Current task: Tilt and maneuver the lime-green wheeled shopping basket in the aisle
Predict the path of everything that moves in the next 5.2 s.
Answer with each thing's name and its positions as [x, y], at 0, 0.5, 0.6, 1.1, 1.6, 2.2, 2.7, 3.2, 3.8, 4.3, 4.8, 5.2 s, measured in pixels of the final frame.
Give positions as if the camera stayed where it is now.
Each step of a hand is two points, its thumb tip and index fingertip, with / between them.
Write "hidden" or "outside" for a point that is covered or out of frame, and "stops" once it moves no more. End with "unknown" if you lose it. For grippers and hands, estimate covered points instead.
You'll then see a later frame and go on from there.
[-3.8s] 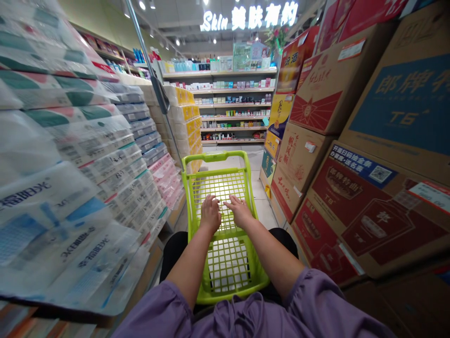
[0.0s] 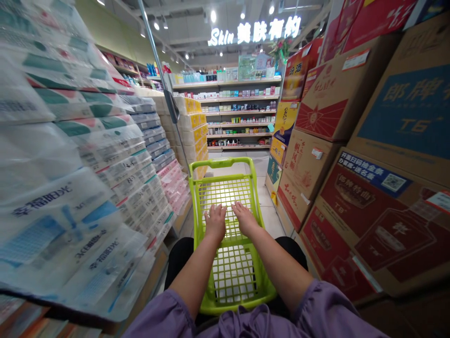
small white wipe: hidden hidden hidden hidden hidden [234, 211] [230, 213] [231, 213] [221, 206] [225, 203] [229, 198] [225, 202]
left hand: [217, 221]/[225, 207] [221, 201]/[228, 192] [222, 200]/[230, 193] [207, 201]/[215, 190] [217, 220]/[231, 206] [224, 251]/[234, 216] [227, 234]/[226, 209] [225, 238]/[228, 207] [222, 237]/[221, 205] [225, 239]/[222, 211] [225, 223]/[222, 211] [224, 221]/[222, 212]
right hand: [246, 223]/[231, 205] [246, 223]/[230, 204] [246, 223]/[230, 204] [247, 223]/[230, 204] [247, 223]/[231, 204] [245, 221]/[230, 204] [244, 222]/[229, 208] [244, 223]/[229, 207] [227, 209]/[222, 199] [227, 209]/[224, 201] [233, 201]/[226, 191] [229, 205]/[222, 198]

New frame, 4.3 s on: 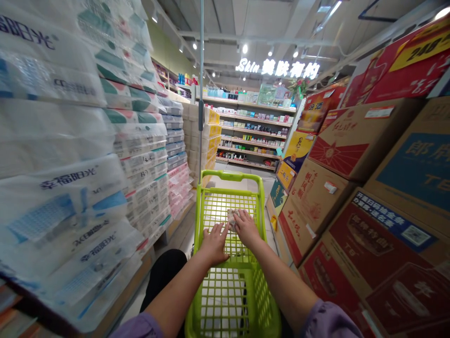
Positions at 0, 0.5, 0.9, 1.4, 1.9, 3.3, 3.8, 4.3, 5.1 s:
small white wipe: [232, 219] [237, 214] [232, 218] [231, 217] [236, 220] [232, 225] [239, 225] [229, 227] [239, 233]
left hand: [228, 258]/[229, 226] [230, 240]/[229, 227] [230, 238]/[228, 227] [228, 238]/[228, 228] [218, 242]/[228, 227] [220, 241]/[226, 229] [220, 242]/[225, 228] [220, 242]/[226, 229] [223, 247]/[226, 233]
right hand: [234, 226]/[232, 216] [241, 218]/[235, 206] [236, 222]/[230, 212] [238, 223]/[230, 217] [240, 226]/[234, 217] [238, 230]/[230, 222] [237, 231]/[234, 222] [233, 236]/[226, 226] [240, 245]/[234, 234]

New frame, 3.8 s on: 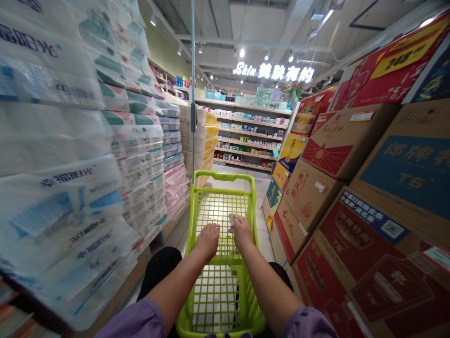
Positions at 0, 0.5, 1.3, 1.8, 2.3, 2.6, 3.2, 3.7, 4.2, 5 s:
small white wipe: [232, 223] [222, 225] [232, 230] [221, 237] [231, 234] [223, 237] [222, 236] [225, 236] [227, 239] [235, 234]
left hand: [213, 239]/[219, 226] [214, 239]/[219, 227] [217, 243]/[219, 231] [213, 243]/[219, 232] [216, 251]/[219, 232] [215, 249]/[219, 233] [221, 258]/[220, 231] [210, 263]/[226, 235] [211, 257]/[220, 239] [209, 252]/[219, 238]
right hand: [231, 228]/[227, 220] [226, 233]/[219, 224] [233, 242]/[227, 231] [228, 248]/[220, 238] [234, 246]/[226, 236] [225, 257]/[217, 242] [224, 250]/[219, 247] [227, 249]/[221, 238] [229, 247]/[228, 230] [237, 243]/[233, 232]

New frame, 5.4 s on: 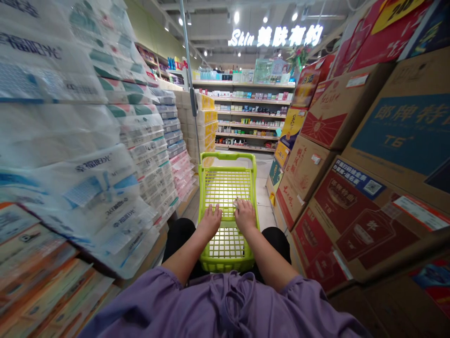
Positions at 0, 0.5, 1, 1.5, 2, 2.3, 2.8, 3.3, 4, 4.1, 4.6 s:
right hand: [236, 212]/[232, 203] [231, 215]/[225, 208] [234, 214]/[230, 204] [230, 215]/[228, 204] [231, 215]/[226, 208] [230, 216]/[224, 209] [233, 213]/[228, 205] [233, 216]/[225, 208] [234, 214]/[225, 207] [233, 214]/[224, 208] [235, 213]/[229, 204]

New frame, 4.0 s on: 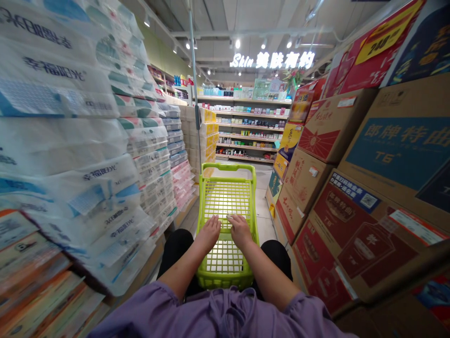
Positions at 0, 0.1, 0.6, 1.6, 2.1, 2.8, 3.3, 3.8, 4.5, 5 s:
lime-green wheeled shopping basket: [227, 228] [226, 228] [227, 228] [226, 227] [223, 222] [226, 218] [229, 208] [234, 211] [236, 212] [239, 211]
left hand: [215, 230]/[220, 222] [215, 230]/[220, 222] [214, 231]/[221, 222] [213, 230]/[220, 222] [208, 223]/[216, 217] [243, 258]/[241, 249] [219, 243]/[224, 237] [210, 226]/[211, 227] [207, 222]/[207, 222] [211, 225]/[213, 221]

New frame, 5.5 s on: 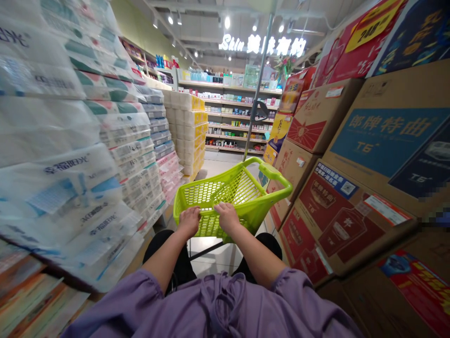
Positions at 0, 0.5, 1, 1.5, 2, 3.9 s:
lime-green wheeled shopping basket: [226, 203] [225, 204] [229, 202] [231, 201] [228, 211] [221, 217]
left hand: [199, 217]/[202, 213] [197, 217]/[200, 213] [203, 217]/[204, 213] [211, 224]/[212, 221] [239, 237]/[241, 231] [195, 191]/[193, 183]
right hand: [222, 217]/[214, 209] [246, 207]/[239, 202] [225, 215]/[218, 211] [235, 212]/[228, 211] [254, 210]/[245, 208] [248, 189]/[241, 182]

